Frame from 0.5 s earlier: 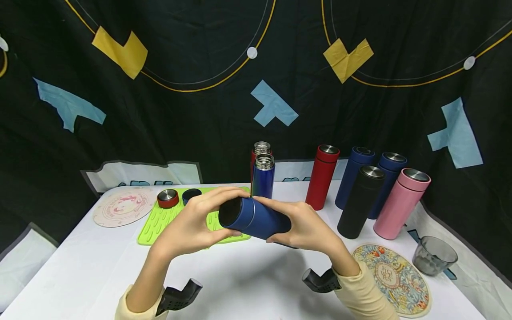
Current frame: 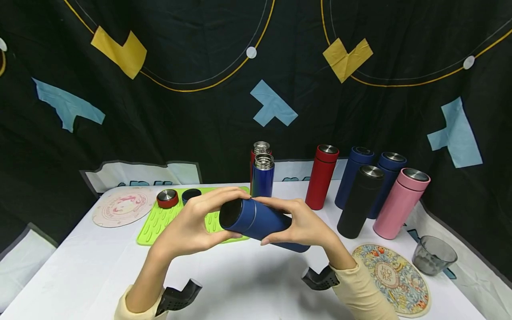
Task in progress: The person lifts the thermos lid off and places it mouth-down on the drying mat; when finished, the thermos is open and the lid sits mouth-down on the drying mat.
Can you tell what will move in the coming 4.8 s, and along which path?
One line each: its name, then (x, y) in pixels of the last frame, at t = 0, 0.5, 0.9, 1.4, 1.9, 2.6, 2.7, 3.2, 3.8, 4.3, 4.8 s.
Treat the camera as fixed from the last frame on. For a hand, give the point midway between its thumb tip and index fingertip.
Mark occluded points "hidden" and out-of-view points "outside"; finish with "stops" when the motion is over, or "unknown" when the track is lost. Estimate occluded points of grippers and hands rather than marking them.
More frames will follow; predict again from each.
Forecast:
matte navy thermos body: (276, 226) (271, 216) (274, 218) (275, 219) stops

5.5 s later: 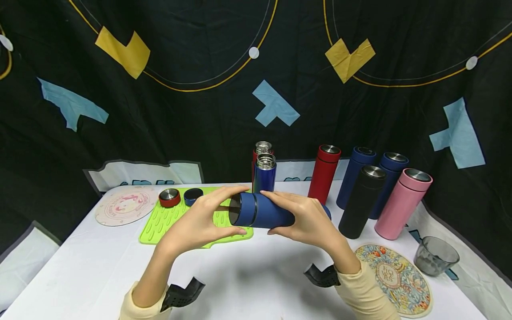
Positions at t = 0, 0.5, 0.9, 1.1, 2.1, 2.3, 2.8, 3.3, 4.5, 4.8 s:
matte navy thermos body: (278, 213) (280, 214) (280, 213) (280, 214) (280, 206) (281, 206) (281, 201) (271, 206) (264, 204) (264, 204)
matte navy thermos lid: (242, 209) (243, 211) (242, 206) (244, 208) (234, 197) (233, 197) (225, 191) (220, 190) (214, 195) (215, 196)
left hand: (241, 209) (242, 212) (241, 206) (241, 210) (232, 197) (231, 196) (222, 191) (217, 189) (212, 192) (212, 193)
right hand: (259, 214) (260, 217) (260, 213) (262, 215) (265, 206) (266, 205) (268, 197) (260, 199) (257, 195) (258, 194)

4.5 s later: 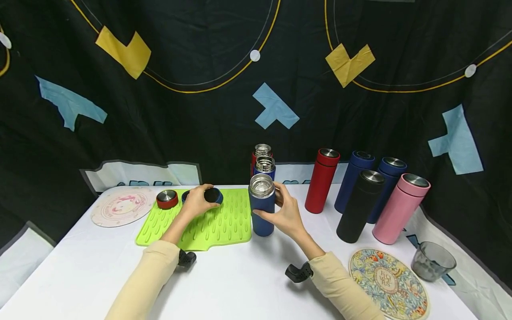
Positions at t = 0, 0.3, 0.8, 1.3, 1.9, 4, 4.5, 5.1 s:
left hand: (210, 194) (210, 195) (212, 196) (212, 195) (210, 198) (169, 242) (169, 242) (174, 239)
right hand: (256, 197) (257, 196) (259, 194) (264, 195) (263, 202) (317, 175) stops

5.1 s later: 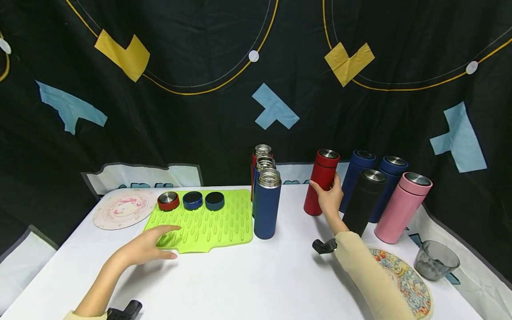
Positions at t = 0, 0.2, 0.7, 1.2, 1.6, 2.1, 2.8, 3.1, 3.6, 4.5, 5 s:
red thermos body: (319, 187) (315, 189) (307, 196) (298, 202) (283, 209) (269, 209) (266, 216) (265, 215) (267, 214) (268, 220) (270, 222)
red steel-topped thermos lid: (327, 157) (321, 158) (308, 162) (294, 164) (264, 176) (241, 192) (231, 206) (229, 206) (229, 204) (229, 210) (231, 212)
left hand: (175, 240) (180, 235) (198, 218) (224, 200) (234, 194) (234, 194) (232, 207) (231, 207) (231, 203) (230, 211) (230, 213)
right hand: (314, 174) (310, 175) (301, 181) (290, 186) (271, 197) (254, 206) (249, 216) (248, 214) (250, 213) (250, 219) (251, 221)

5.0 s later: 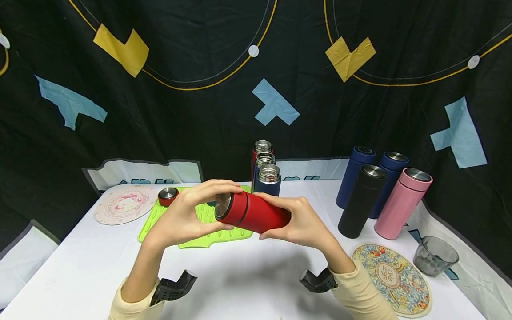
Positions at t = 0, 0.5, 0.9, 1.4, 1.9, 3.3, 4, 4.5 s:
left hand: (229, 209) (227, 196) (233, 214) (231, 208) (231, 206) (233, 209) (235, 205) (234, 204)

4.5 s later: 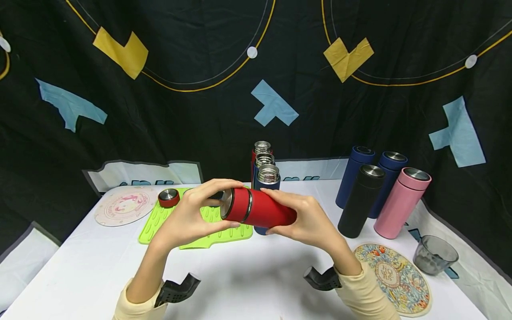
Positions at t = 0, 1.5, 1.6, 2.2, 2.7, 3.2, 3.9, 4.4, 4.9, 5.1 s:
red thermos body: (273, 211) (306, 182) (308, 180) (307, 173) (298, 174) (292, 173) (286, 173) stops
red steel-topped thermos lid: (234, 204) (225, 191) (227, 191) (228, 190) (234, 192) (238, 196) stops
left hand: (233, 204) (224, 192) (225, 191) (226, 189) (232, 192) (235, 195) (236, 196) (234, 199) (225, 207) (217, 216)
right hand: (259, 212) (295, 177) (297, 174) (299, 165) (292, 166) (289, 165) (282, 166) (281, 170) (287, 174) (290, 178)

